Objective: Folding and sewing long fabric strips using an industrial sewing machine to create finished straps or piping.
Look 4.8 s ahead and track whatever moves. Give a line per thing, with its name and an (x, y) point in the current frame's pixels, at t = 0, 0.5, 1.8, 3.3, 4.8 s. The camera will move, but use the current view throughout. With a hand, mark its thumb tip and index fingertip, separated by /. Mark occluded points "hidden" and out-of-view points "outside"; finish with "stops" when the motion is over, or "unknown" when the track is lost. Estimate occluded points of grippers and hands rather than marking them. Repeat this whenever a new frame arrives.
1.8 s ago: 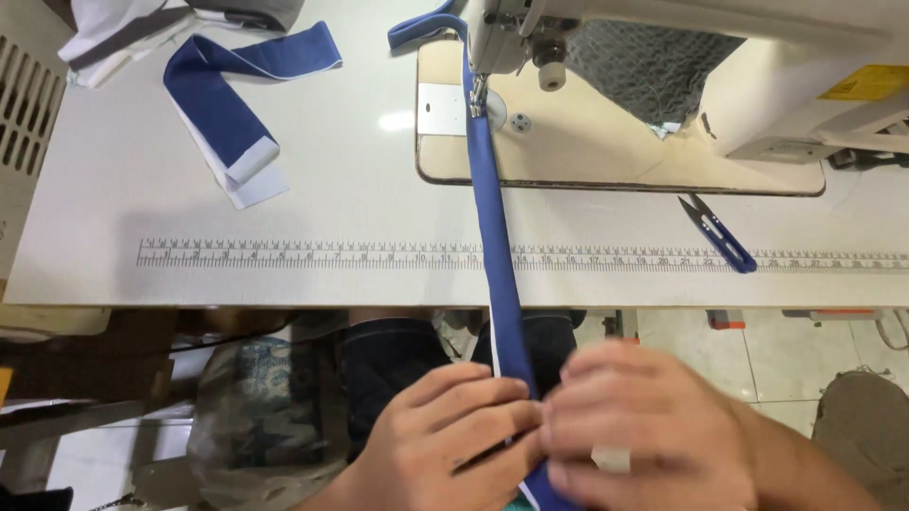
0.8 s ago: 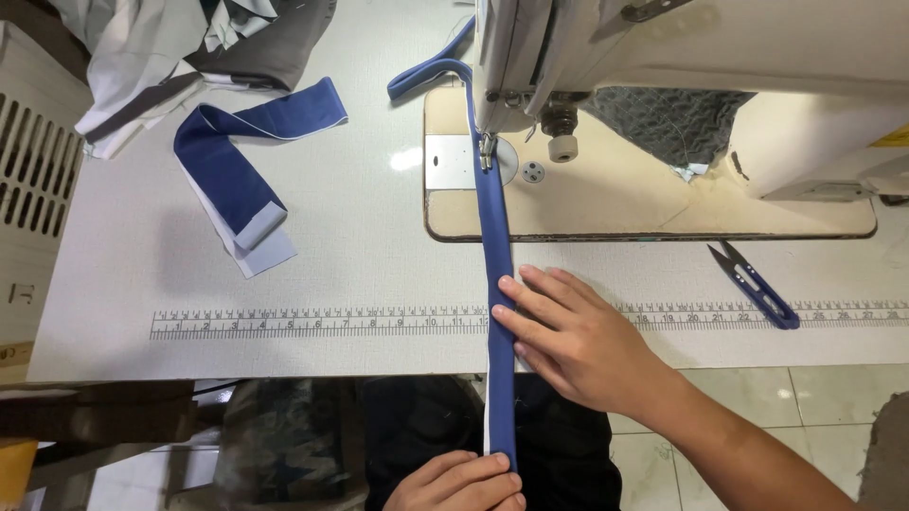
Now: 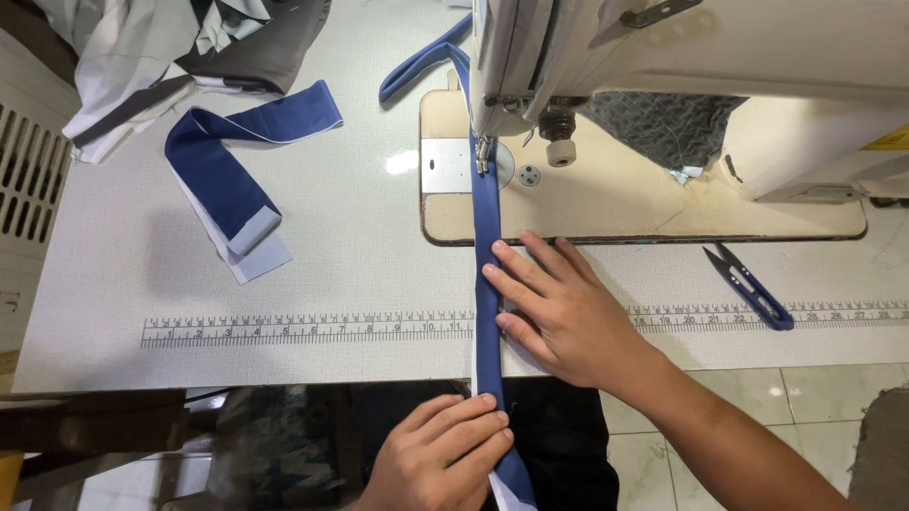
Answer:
left hand: (490, 441)/(512, 440) (489, 392)/(508, 383) (488, 293)/(510, 268) (499, 274)/(506, 275) (482, 269)/(487, 272)
right hand: (500, 320)/(486, 270) (503, 311)/(490, 259) (521, 306)/(511, 277) (514, 277)/(506, 273) (513, 269)/(496, 266)

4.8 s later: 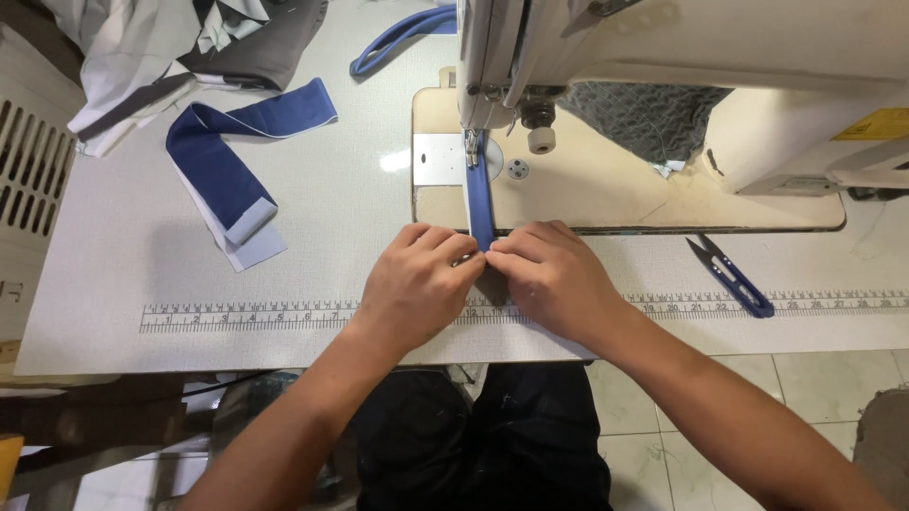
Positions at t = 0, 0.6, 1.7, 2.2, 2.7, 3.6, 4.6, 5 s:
narrow folded navy fabric strip: (477, 185) (445, 25) (420, 26) (416, 29) (403, 69) (411, 125) (295, 255) (314, 284)
blue thread snips: (731, 278) (731, 278) (731, 278) (731, 278) (720, 266) (418, 226) (506, 247) (588, 236)
left hand: (476, 260)/(481, 263) (471, 222)/(471, 227) (439, 157)/(441, 147) (475, 103)/(463, 102) (336, 121)/(331, 118) (366, 234)/(365, 223) (171, 441)/(203, 423) unknown
right hand: (505, 260)/(489, 257) (502, 226)/(480, 221) (509, 182)/(498, 151) (524, 170)/(520, 172) (706, 271)/(722, 231) (447, 241)/(434, 215) (519, 262)/(513, 226) (597, 257)/(592, 216)

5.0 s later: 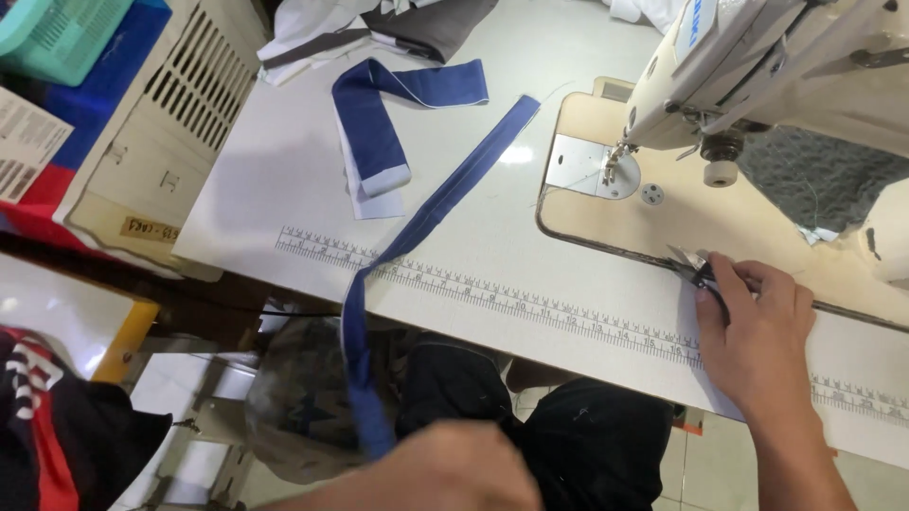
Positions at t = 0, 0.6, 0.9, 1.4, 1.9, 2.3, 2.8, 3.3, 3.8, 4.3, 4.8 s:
narrow folded navy fabric strip: (442, 246) (432, 276) (282, 148) (369, 152) stops
navy strip with white backing: (357, 92) (357, 92) (357, 92) (359, 92) (509, 263) (524, 272) (525, 277) (526, 268) (527, 267) (524, 267) (586, 323)
right hand: (705, 300)/(713, 258) (701, 302)/(713, 263) (702, 299)/(713, 260) (704, 296)/(719, 257) (607, 389)/(615, 348) (629, 388)/(646, 388) (640, 382)/(629, 368) (641, 395)/(620, 382) (640, 394)/(634, 366) (641, 406)/(631, 369) (780, 426)/(747, 394)

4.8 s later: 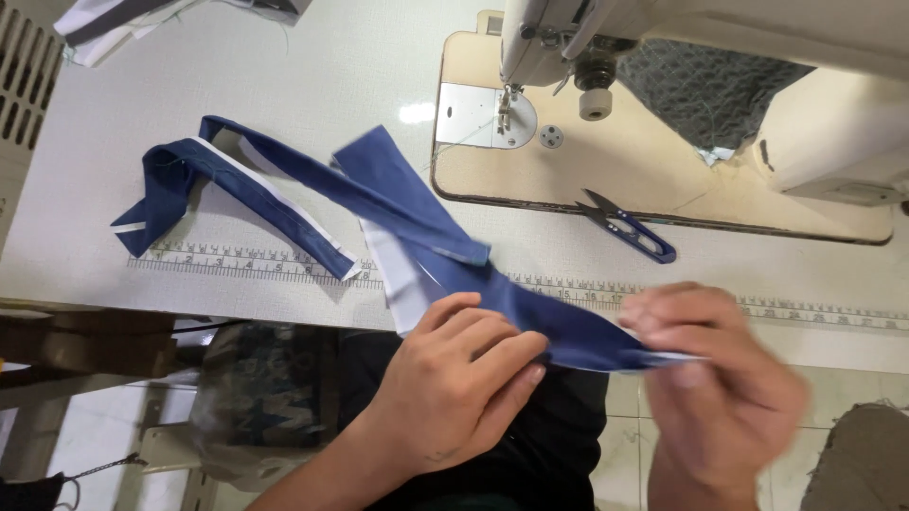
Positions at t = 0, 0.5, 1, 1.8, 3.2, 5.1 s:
navy strip with white backing: (490, 291) (636, 427) (603, 484) (524, 341) (521, 286) (704, 328)
left hand: (537, 366)/(542, 344) (497, 350)/(526, 346) (498, 493)/(502, 428) (473, 125)/(480, 97) (518, 130)/(502, 142) (618, 368)/(686, 279)

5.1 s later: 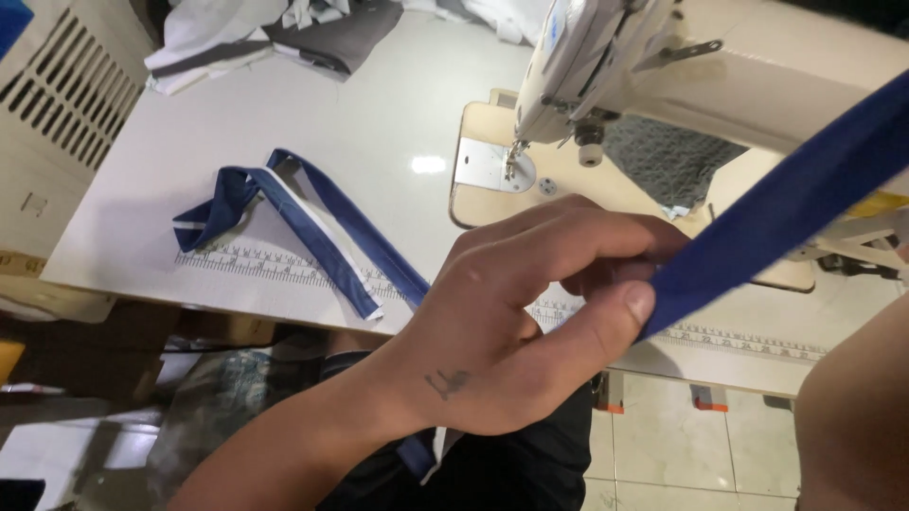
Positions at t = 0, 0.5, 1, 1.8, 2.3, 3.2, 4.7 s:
navy strip with white backing: (682, 284) (805, 225) (572, 282) (496, 333) (488, 328) (483, 323) (498, 325)
left hand: (638, 290)/(671, 247) (764, 257)/(773, 230) (564, 308)/(544, 276) (498, 361)/(506, 353) (505, 215)/(503, 207) (499, 184)/(502, 182) (498, 279)/(504, 275)

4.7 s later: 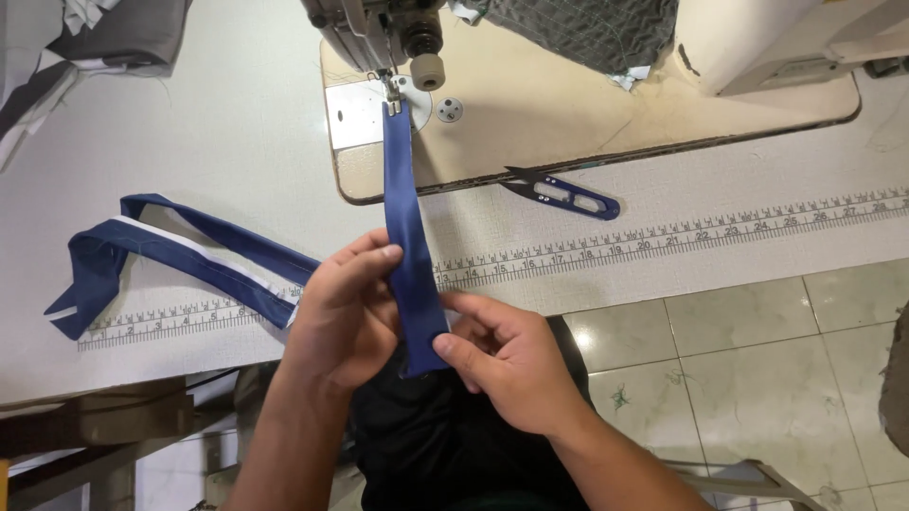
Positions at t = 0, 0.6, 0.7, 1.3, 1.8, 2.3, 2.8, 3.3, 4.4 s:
navy strip with white backing: (419, 305) (448, 325) (448, 328) (426, 337) (429, 335) (416, 354) (437, 349) (441, 345) (446, 340)
left hand: (400, 253)/(412, 242) (455, 378)/(456, 354) (454, 386)/(448, 357) (430, 402)/(446, 391) (437, 400)/(461, 396) (431, 418)/(445, 422) (447, 424)/(454, 421) (462, 442)/(463, 438) (461, 465)/(467, 468)
right hand: (440, 342)/(430, 298) (455, 411)/(458, 401) (454, 424)/(457, 411) (459, 418)/(447, 376) (434, 414)/(439, 395) (393, 452)/(394, 437) (464, 427)/(458, 388) (456, 429)/(448, 421) (459, 443)/(467, 458)

